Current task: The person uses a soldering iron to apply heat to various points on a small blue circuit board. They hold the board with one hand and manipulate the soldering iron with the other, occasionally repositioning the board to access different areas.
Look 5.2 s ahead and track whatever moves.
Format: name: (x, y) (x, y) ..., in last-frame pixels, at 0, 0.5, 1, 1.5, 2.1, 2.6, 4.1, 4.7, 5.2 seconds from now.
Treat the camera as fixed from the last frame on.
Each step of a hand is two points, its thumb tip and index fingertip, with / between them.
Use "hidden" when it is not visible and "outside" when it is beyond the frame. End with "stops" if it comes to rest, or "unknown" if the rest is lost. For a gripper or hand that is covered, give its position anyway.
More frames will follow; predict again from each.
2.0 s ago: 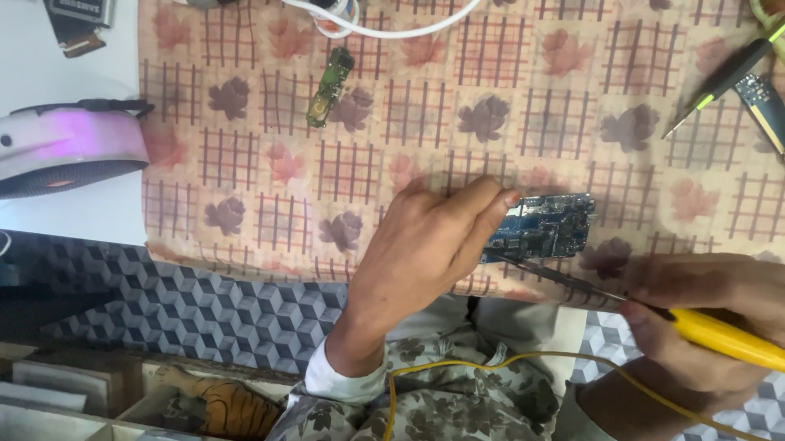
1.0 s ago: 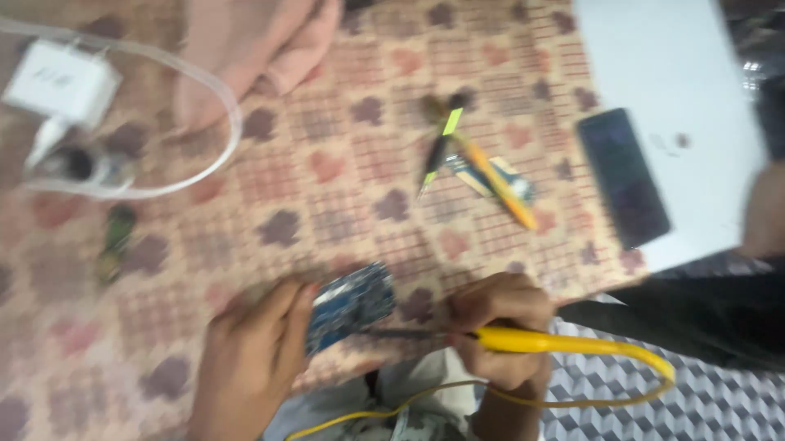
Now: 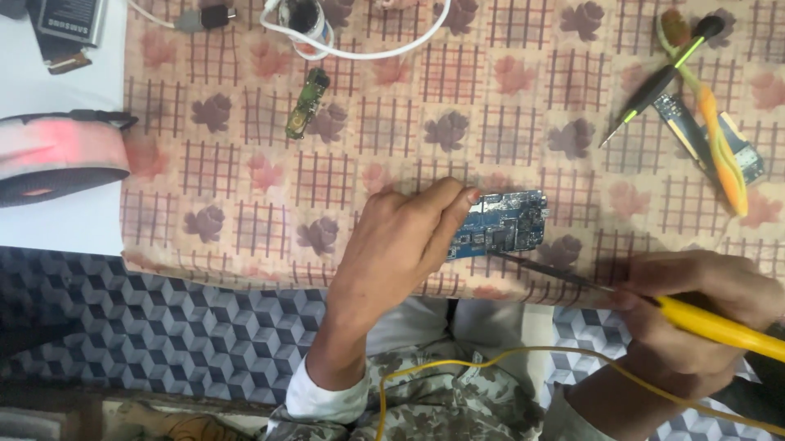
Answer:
yellow-handled soldering iron: (687, 316) (677, 314) (685, 316) (714, 309) (699, 313) (720, 327) (725, 318) (720, 308) (718, 308)
left hand: (470, 195)/(451, 217) (469, 198)/(453, 220) (466, 197)/(452, 217) (471, 197)/(446, 218) (480, 215)/(457, 219) (478, 220)/(469, 216) (491, 208)/(467, 212) stops
right hand: (621, 299)/(636, 286) (621, 290)/(636, 280) (606, 312)/(637, 307) (669, 276)/(669, 279) (638, 284)/(647, 291) (639, 293)/(652, 286) (684, 276)/(685, 285) (670, 281)/(672, 281) (657, 291)/(671, 289)

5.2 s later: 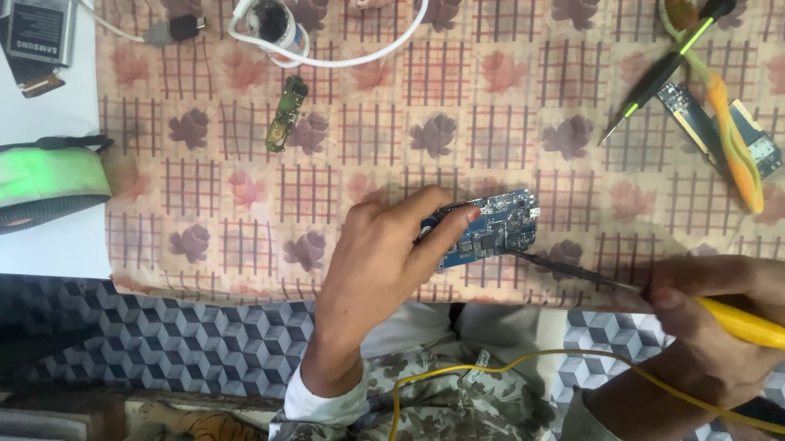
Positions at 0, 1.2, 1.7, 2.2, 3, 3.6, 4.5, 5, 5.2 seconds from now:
yellow-handled soldering iron: (719, 315) (716, 314) (716, 316) (726, 314) (707, 316) (717, 292) (687, 289) (703, 290) (696, 289)
left hand: (472, 217)/(451, 217) (470, 221)/(449, 224) (467, 220)/(446, 223) (470, 215)/(455, 214) (463, 219)/(452, 220) (459, 203)/(452, 215) (462, 216)/(449, 219) stops
right hand: (654, 297)/(669, 295) (637, 305)/(642, 298) (660, 281)/(662, 286) (664, 297)/(670, 287) (638, 294)/(644, 288) (661, 260)/(663, 259) (638, 270)/(646, 256) (640, 267)/(651, 261) (638, 270)/(648, 265)

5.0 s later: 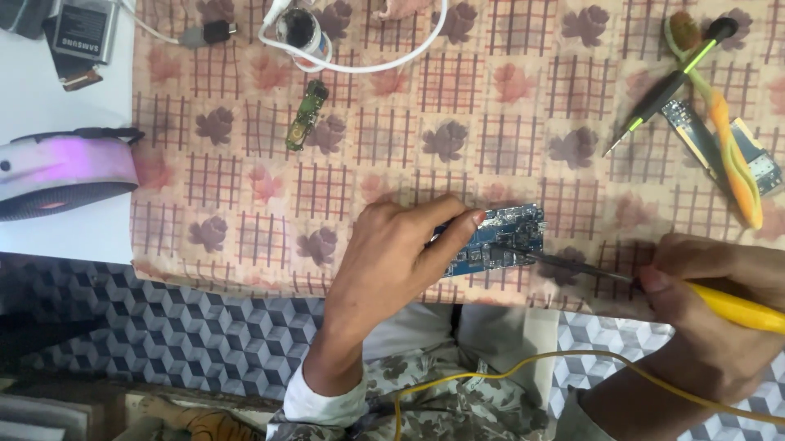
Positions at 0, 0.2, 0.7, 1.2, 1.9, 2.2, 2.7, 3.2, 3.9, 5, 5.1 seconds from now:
right hand: (650, 277)/(662, 273) (648, 280)/(658, 276) (648, 282)/(662, 277) (645, 290)/(656, 283) (645, 294)/(664, 284) (631, 292)/(652, 282) (635, 295)/(660, 282) (642, 293)/(667, 276) (647, 296)/(664, 278) (650, 296)/(672, 282) (645, 303)/(669, 292)

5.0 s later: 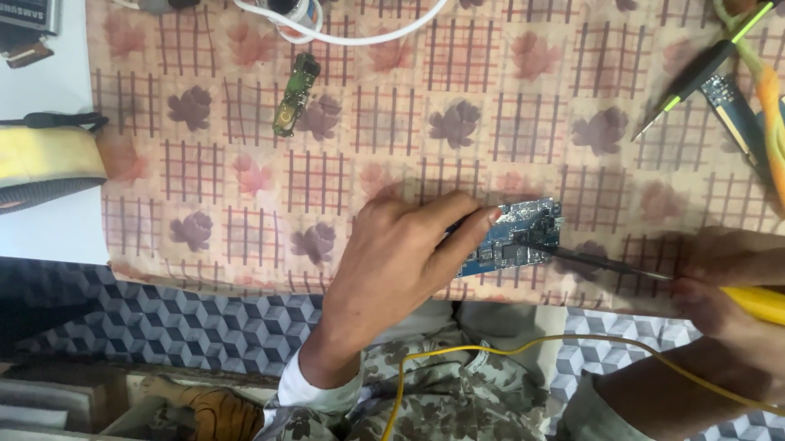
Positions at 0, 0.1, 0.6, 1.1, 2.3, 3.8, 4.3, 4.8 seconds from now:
yellow-handled soldering iron: (748, 299) (725, 303) (719, 306) (723, 300) (747, 297) (735, 306) (763, 295) (754, 298)
right hand: (667, 287)/(692, 274) (663, 297)/(692, 287) (665, 285)/(692, 272) (663, 282)/(684, 265) (673, 286)/(692, 273) (676, 292)/(686, 296) (703, 284)/(704, 290) (668, 288)/(681, 293)

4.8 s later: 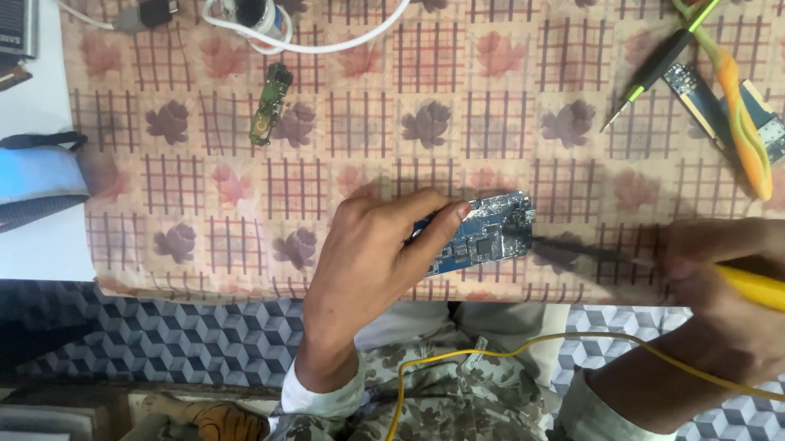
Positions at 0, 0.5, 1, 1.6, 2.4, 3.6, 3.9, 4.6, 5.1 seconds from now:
yellow-handled soldering iron: (740, 281) (741, 280) (727, 279) (760, 285) (731, 282) (738, 288) (725, 281) (711, 361) (660, 408)
left hand: (459, 214)/(447, 217) (455, 209)/(448, 218) (456, 208)/(447, 216) (467, 206)/(457, 207) (461, 206)/(448, 215) (465, 208)/(450, 218) (465, 206)/(451, 215) (449, 204)/(440, 165) (456, 207)/(465, 189)
right hand: (654, 274)/(668, 279) (654, 267)/(668, 268) (656, 268)/(662, 273) (687, 253)/(684, 255) (655, 270)/(660, 274) (668, 276)/(681, 276) (658, 275)/(664, 279) (685, 304)/(671, 316) (646, 338)/(646, 353)

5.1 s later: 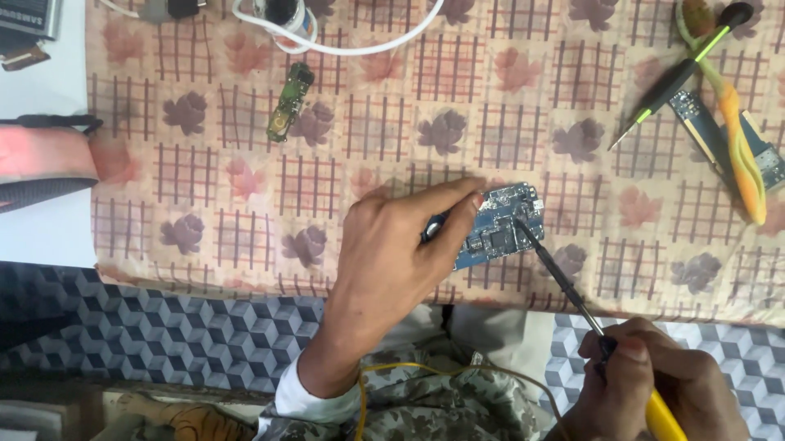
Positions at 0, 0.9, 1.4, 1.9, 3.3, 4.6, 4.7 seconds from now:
yellow-handled soldering iron: (653, 405) (635, 401) (634, 394) (620, 394) (631, 420) (641, 413) (634, 425)
left hand: (470, 202)/(479, 186) (472, 202)/(472, 201) stops
right hand: (641, 337)/(640, 353) (607, 329)/(617, 326) (628, 346)/(624, 353) (617, 356)/(624, 365) (570, 334)/(595, 326) (633, 350)/(632, 369) (622, 359)/(624, 366)

